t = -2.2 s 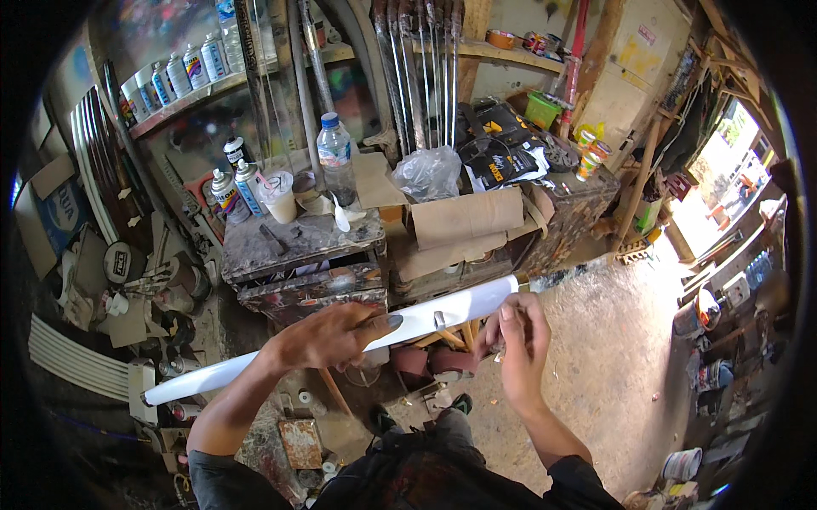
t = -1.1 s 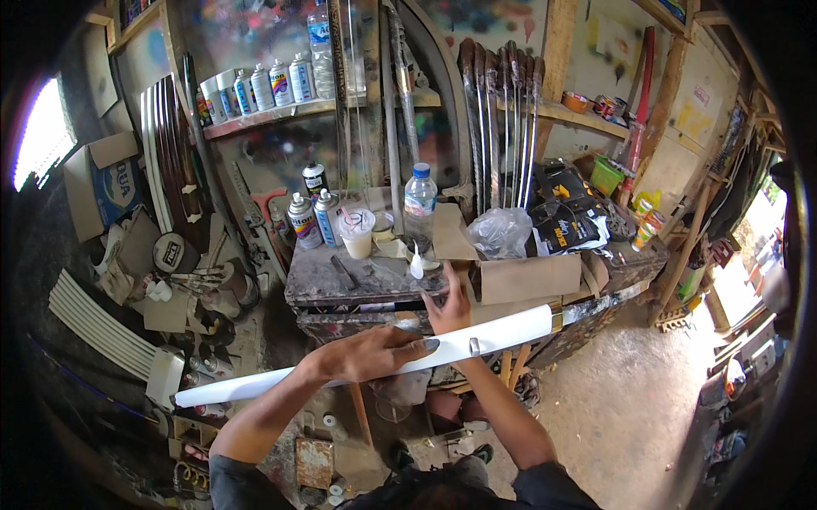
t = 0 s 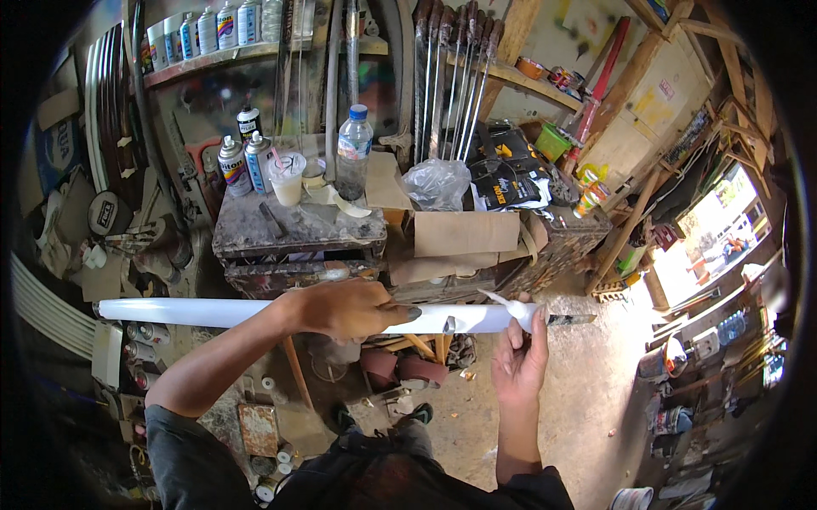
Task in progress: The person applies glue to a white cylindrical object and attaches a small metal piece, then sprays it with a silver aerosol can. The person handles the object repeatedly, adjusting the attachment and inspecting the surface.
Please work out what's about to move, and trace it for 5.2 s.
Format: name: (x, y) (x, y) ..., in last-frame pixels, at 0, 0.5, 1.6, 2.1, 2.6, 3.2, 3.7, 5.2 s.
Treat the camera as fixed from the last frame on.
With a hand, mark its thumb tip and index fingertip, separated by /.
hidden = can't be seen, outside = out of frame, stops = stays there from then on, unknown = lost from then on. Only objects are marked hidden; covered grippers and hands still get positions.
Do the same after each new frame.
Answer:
long white curved scabbard: (325, 315) (334, 328) (329, 332) (326, 326) (322, 324) (319, 323) (302, 311) (193, 309)
small white glue bottle: (518, 311) (546, 305) (537, 308) (539, 304) (533, 299) (536, 299) (522, 343) (360, 211)
flat paint-stained stick: (572, 319) (585, 327) (585, 326) (583, 321) (580, 318) (580, 318) (536, 204) outside
brass collar fitting: hidden hidden hidden hidden hidden hidden (481, 227) (253, 151)
left hand: (408, 316)/(377, 333) (426, 331)/(390, 342) (420, 331)/(387, 345) (417, 323)/(380, 341) (412, 322)/(373, 343) (409, 319)/(369, 340) (346, 291)/(343, 287) (183, 336)/(208, 305)
right hand: (544, 310)/(522, 297) (559, 287)/(532, 296) (550, 290)/(522, 302) (551, 284)/(524, 297) (546, 280)/(520, 292) (554, 279)/(524, 290) (542, 343)/(535, 315) (393, 231)/(398, 234)

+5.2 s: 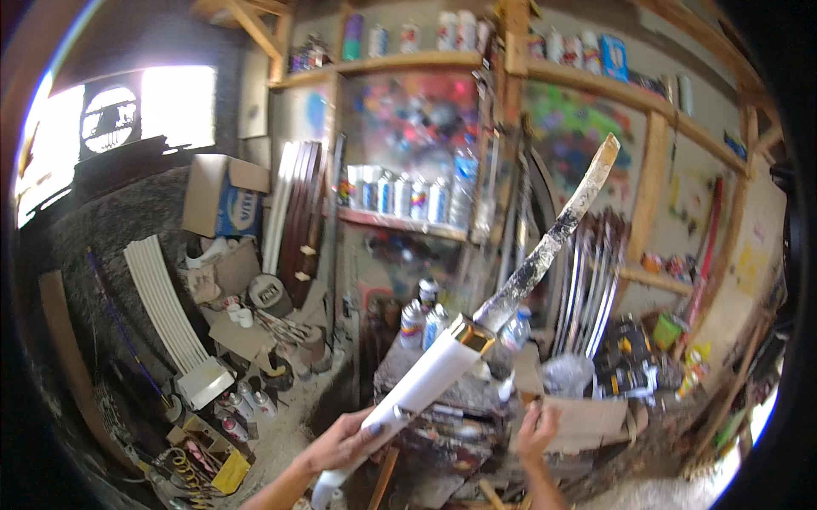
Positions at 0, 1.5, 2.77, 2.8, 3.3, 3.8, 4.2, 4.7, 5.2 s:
long white curved scabbard: (389, 414) (332, 465) (370, 440) (370, 439) (403, 410) (435, 407) (471, 416) (280, 412) (252, 384)
flat paint-stained stick: (555, 236) (419, 376) (431, 384) stops
brass collar fitting: (471, 337) (411, 391) (473, 365) (473, 365) hidden hidden hidden hidden hidden
left hand: (380, 427)/(396, 416) (337, 461)/(342, 476) (369, 432)/(386, 440) (369, 432)/(386, 440) (390, 412)/(406, 426) (407, 409)/(439, 403) (393, 439)/(405, 431) (340, 457)/(356, 450) (257, 435)/(264, 434)
right hand: (531, 406)/(533, 408) (433, 393)/(429, 371) (469, 383)/(464, 377) (469, 383)/(465, 378) (418, 454)/(420, 442) outside/(438, 497) outside/(465, 509) outside/(404, 485) (419, 322)/(428, 303)

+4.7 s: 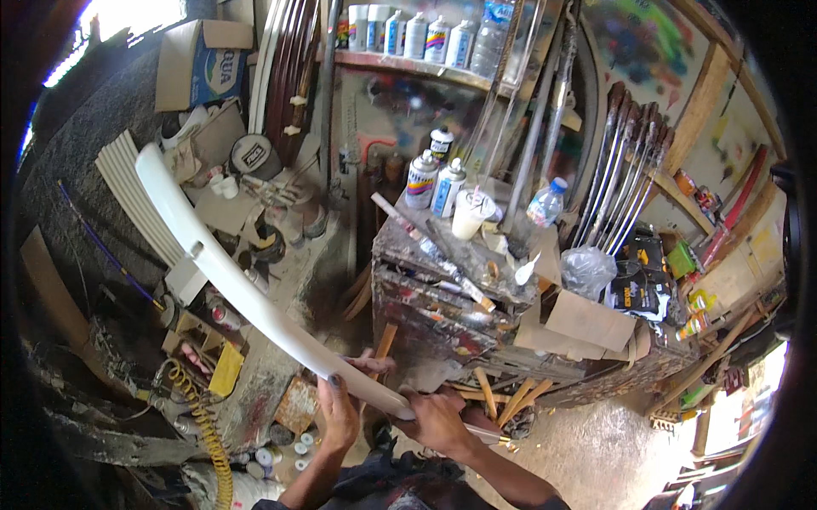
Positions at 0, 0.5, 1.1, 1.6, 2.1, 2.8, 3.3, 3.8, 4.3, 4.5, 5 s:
long white curved scabbard: (255, 306) (225, 270) (248, 256) (371, 262) (645, 480) hidden hidden hidden hidden hidden hidden
aerosol can with rainbow label: (420, 181) (420, 181) (418, 168) (640, 403) outside hidden hidden hidden hidden hidden hidden
left hand: (328, 368)/(348, 353) (235, 336)/(243, 333) (250, 305)/(259, 307) (349, 340)/(355, 340) (623, 490)/(605, 495) unknown
right hand: (400, 421)/(404, 389) (432, 177)/(444, 155) (432, 189)/(443, 144) (649, 418)/(639, 384) unknown

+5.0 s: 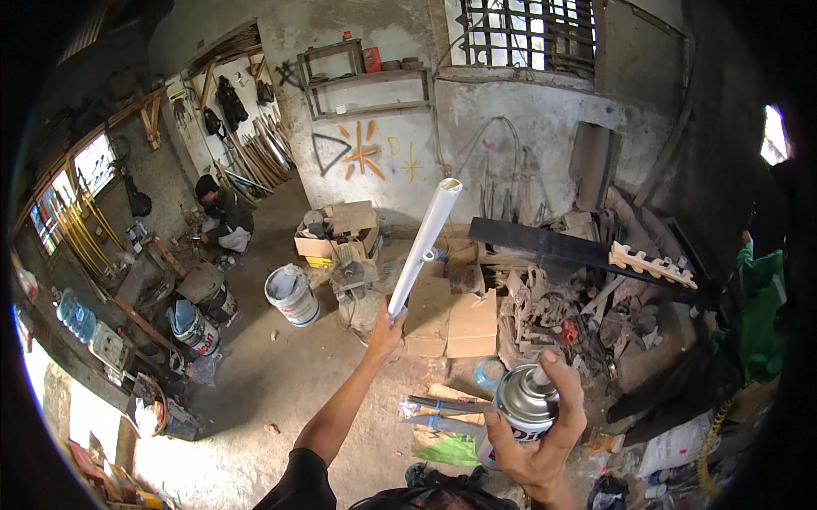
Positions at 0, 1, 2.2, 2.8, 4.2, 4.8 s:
long white curved scabbard: (406, 280) (404, 296) (405, 283) (460, 255) (445, 251) (397, 248)
aerosol can with rainbow label: (521, 411) (560, 429) (560, 403) (530, 415) (573, 470) (590, 428)
left hand: (403, 310)/(396, 295) (400, 326)/(391, 297) (409, 311)/(410, 309) (460, 285)/(481, 284) (458, 278)/(454, 283) (419, 256)/(409, 242)
right hand: (493, 412)/(554, 355) (618, 366)/(657, 330) (542, 395)/(608, 331) (473, 417)/(575, 392) (513, 464)/(641, 422) (586, 406)/(639, 362)

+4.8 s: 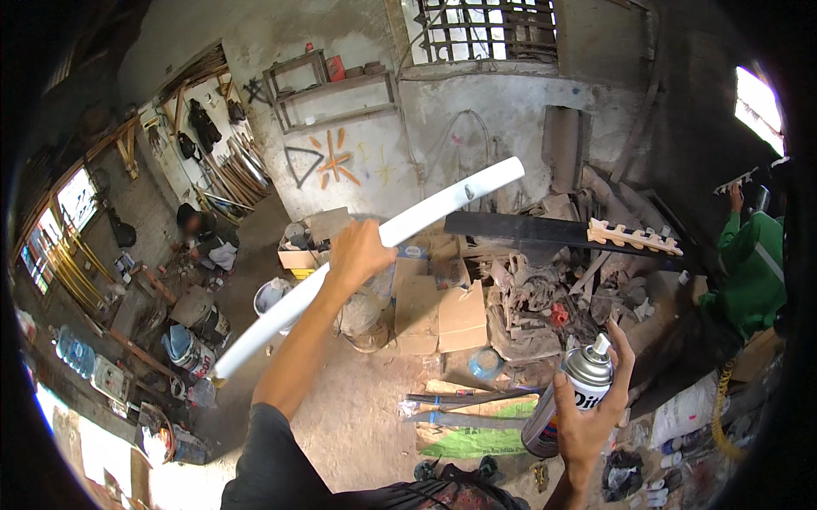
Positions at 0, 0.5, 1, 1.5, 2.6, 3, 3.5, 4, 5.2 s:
long white curved scabbard: (364, 245) (314, 236) (383, 259) (511, 384) hidden hidden hidden hidden hidden
aerosol can with rainbow label: (568, 398) (553, 393) (547, 398) (575, 489) hidden hidden hidden hidden hidden
left hand: (386, 250)/(376, 238) (361, 232)/(352, 222) (398, 275)/(392, 272) (498, 432)/(493, 423) unknown
right hand: (560, 375)/(610, 325) (551, 366)/(594, 320) (550, 372)/(597, 325) (572, 477)/(632, 454) unknown

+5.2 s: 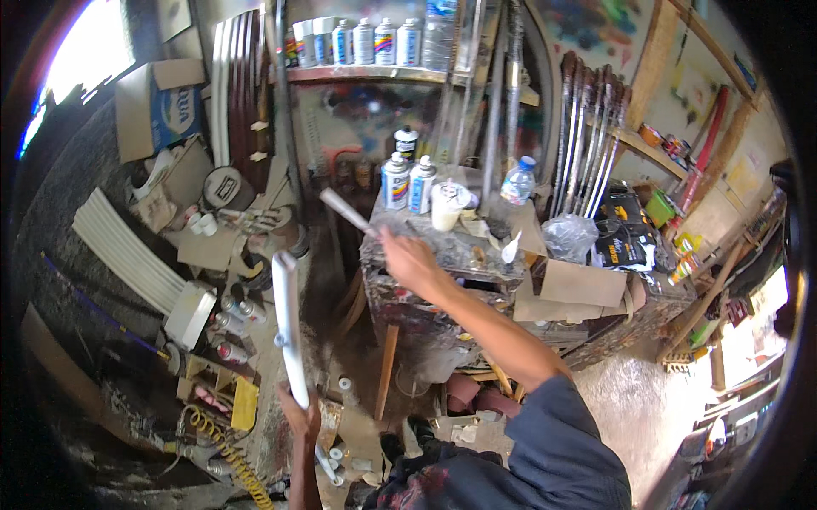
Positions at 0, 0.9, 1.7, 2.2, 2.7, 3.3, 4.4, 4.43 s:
long white curved scabbard: (294, 367) (318, 323) (359, 323) (389, 303) (373, 316) (349, 313) (644, 391) (657, 393)
flat paint-stained stick: (377, 233) (663, 313) (697, 246) (700, 277) (672, 290) (698, 289) (683, 464) (684, 463)
left hand: (308, 387)/(292, 382) (320, 348)/(298, 334) (336, 343)/(318, 324) (348, 323)/(334, 301) (329, 336)/(318, 316) (309, 335)/(295, 317) (620, 391)/(650, 373) (641, 389)/(668, 373)
right hand: (396, 253)/(394, 244) (759, 303)/(746, 294) (774, 252)/(750, 234) (734, 289)/(709, 279) (696, 313)/(670, 304) (704, 377)/(689, 373) (692, 453)/(699, 441) (700, 458)/(707, 447)

